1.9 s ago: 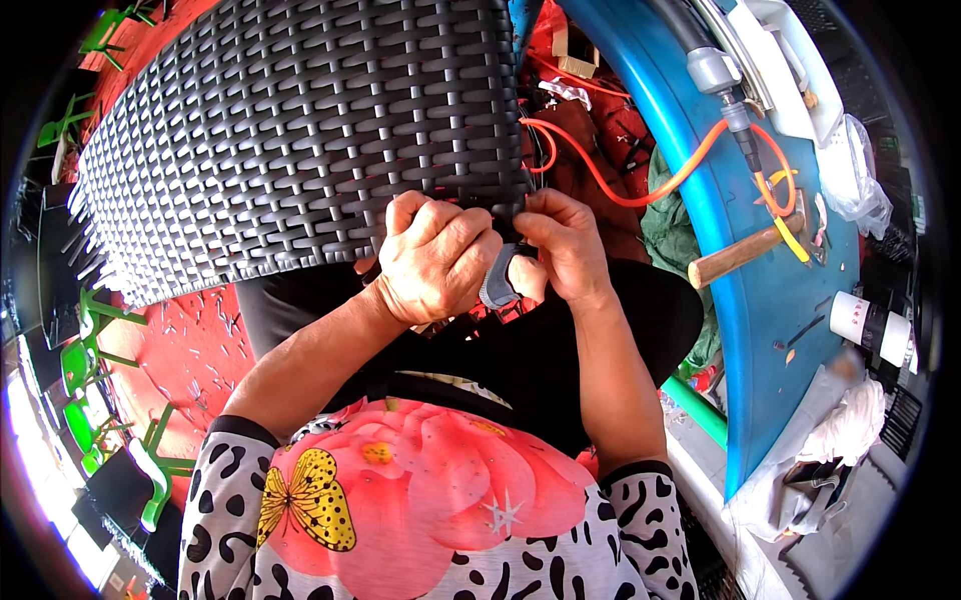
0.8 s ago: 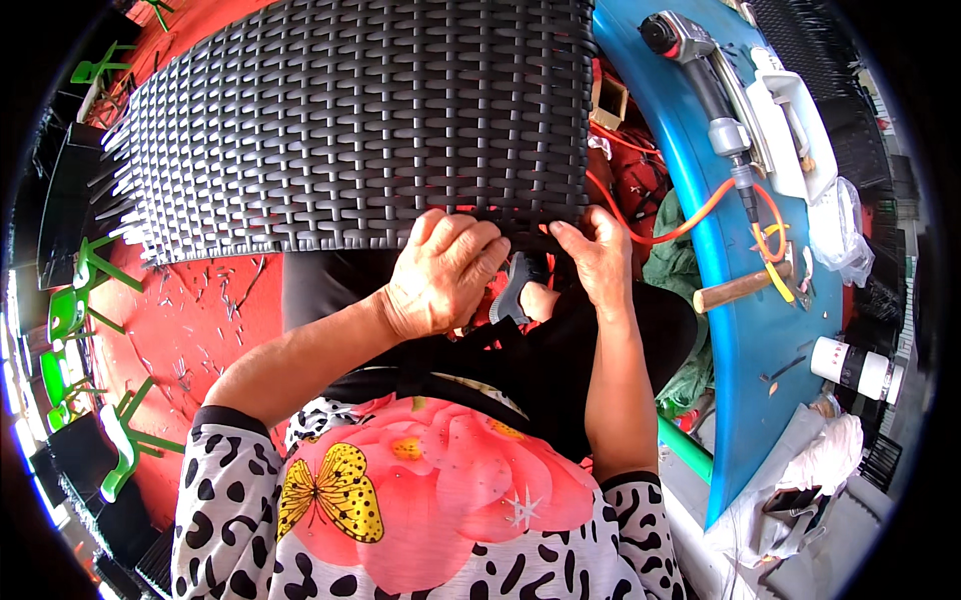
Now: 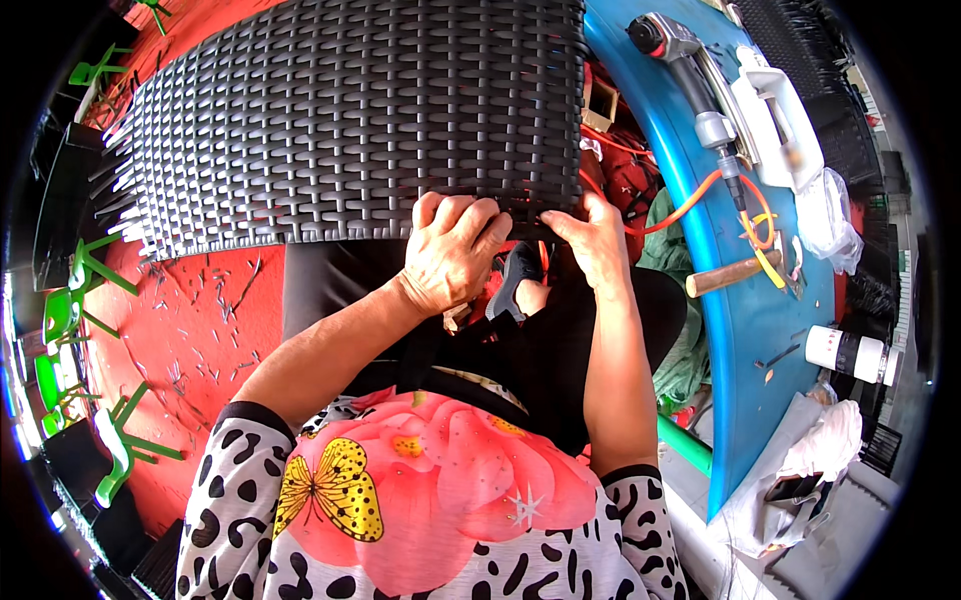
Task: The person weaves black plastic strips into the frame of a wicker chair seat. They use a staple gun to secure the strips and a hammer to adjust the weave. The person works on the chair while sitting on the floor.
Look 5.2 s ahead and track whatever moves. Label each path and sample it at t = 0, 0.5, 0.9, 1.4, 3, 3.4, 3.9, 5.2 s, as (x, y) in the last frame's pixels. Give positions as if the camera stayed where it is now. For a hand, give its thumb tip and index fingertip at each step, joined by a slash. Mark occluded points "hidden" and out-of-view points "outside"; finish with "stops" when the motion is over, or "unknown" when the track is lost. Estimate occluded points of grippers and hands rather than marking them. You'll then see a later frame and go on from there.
left hand: (491, 248)/(505, 221) (497, 248)/(505, 219) (494, 245)/(505, 221) (488, 201)/(492, 193) (493, 198)/(500, 166) (496, 190)/(500, 164) (492, 189)/(499, 163) (471, 167)/(476, 143)
right hand: (547, 215)/(553, 206) (540, 213)/(560, 171) (540, 208)/(580, 168) (547, 200)/(583, 166) (546, 194)/(582, 163) (552, 194)/(571, 159) (565, 196)/(575, 167) (568, 199)/(569, 172)

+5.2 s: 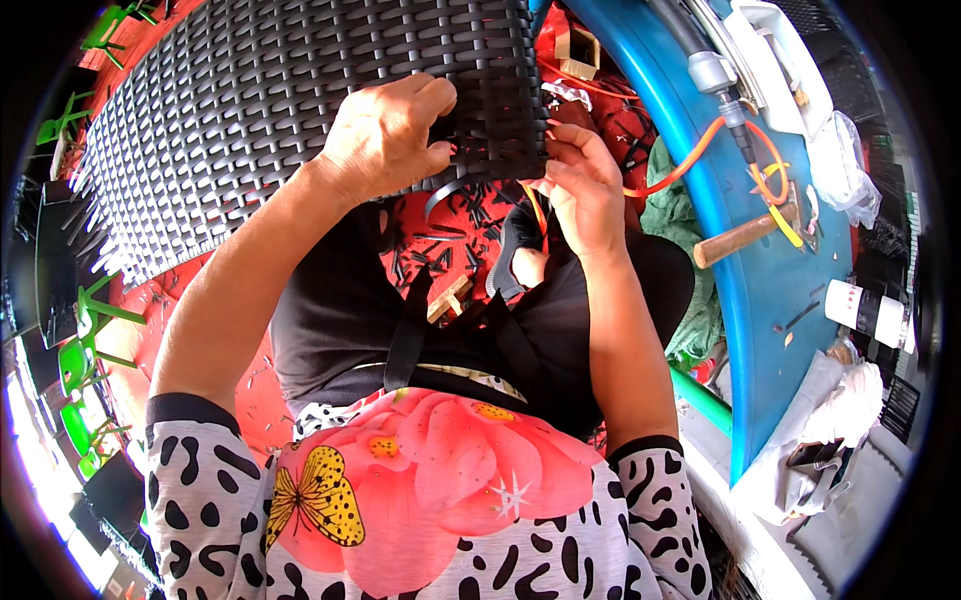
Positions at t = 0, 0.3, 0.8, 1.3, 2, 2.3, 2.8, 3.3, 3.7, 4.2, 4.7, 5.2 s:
black woven wicker chair panel: (312, 99) (311, 98) (301, 95) (293, 100) (293, 102) (278, 100) (238, 106) (280, 88) (281, 85) (279, 92) stops
long black plastic strip: hidden hidden hidden (530, 178) (533, 175) (495, 171) (504, 166) (529, 172) (511, 164) (539, 165) (601, 154) (689, 192)
left hand: (434, 139)/(434, 112) (427, 138)/(429, 111) (430, 139)/(429, 111) (429, 140)/(422, 110) (428, 143)/(424, 110) (436, 143)/(431, 110) (434, 141)/(430, 107) (431, 143)/(423, 108) (425, 138)/(423, 106) (423, 142)/(419, 109) (418, 143)/(412, 110) (417, 152)/(412, 117)
right hand: (551, 161)/(550, 130) (522, 174)/(533, 153) (523, 176)/(540, 163) (530, 178)/(545, 167) (544, 180)/(557, 170) (521, 176)/(536, 159) (534, 175)/(549, 164) (543, 177)/(566, 175) (526, 172)/(550, 167) (560, 172)/(582, 174) (644, 165)/(654, 166) (648, 266)/(663, 255)

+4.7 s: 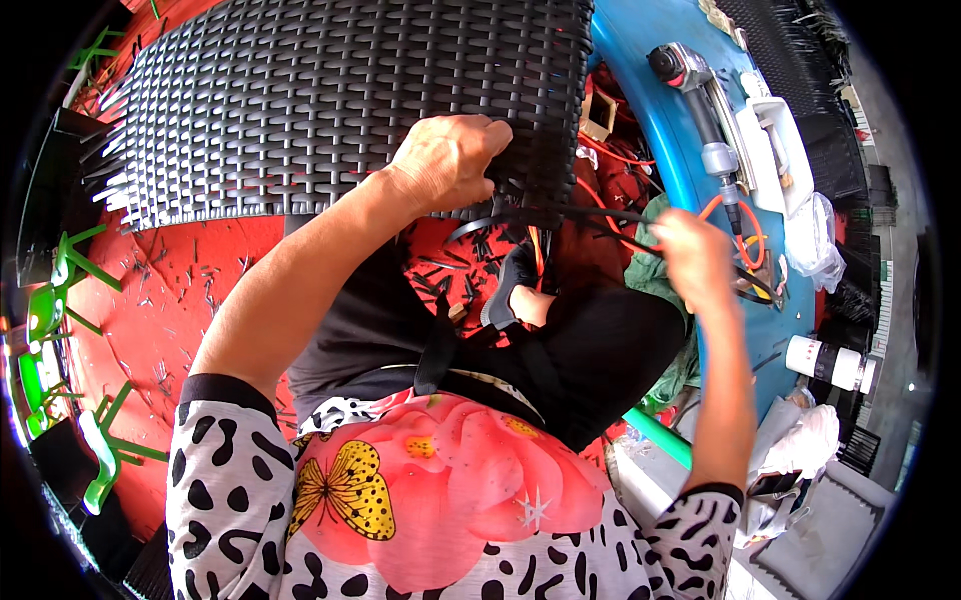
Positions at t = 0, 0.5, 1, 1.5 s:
black woven wicker chair panel: (366, 93) (372, 95) (367, 96) (345, 101)
long black plastic strip: (631, 217) (687, 255) (585, 275) (466, 299)
left hand: (483, 178)/(487, 148) (482, 186)/(489, 156) (469, 204)/(476, 168) (321, 173)/(278, 106)
right hand: (660, 230)/(667, 232) (647, 311)/(660, 303) (552, 195)/(552, 180) (544, 187)/(556, 169)

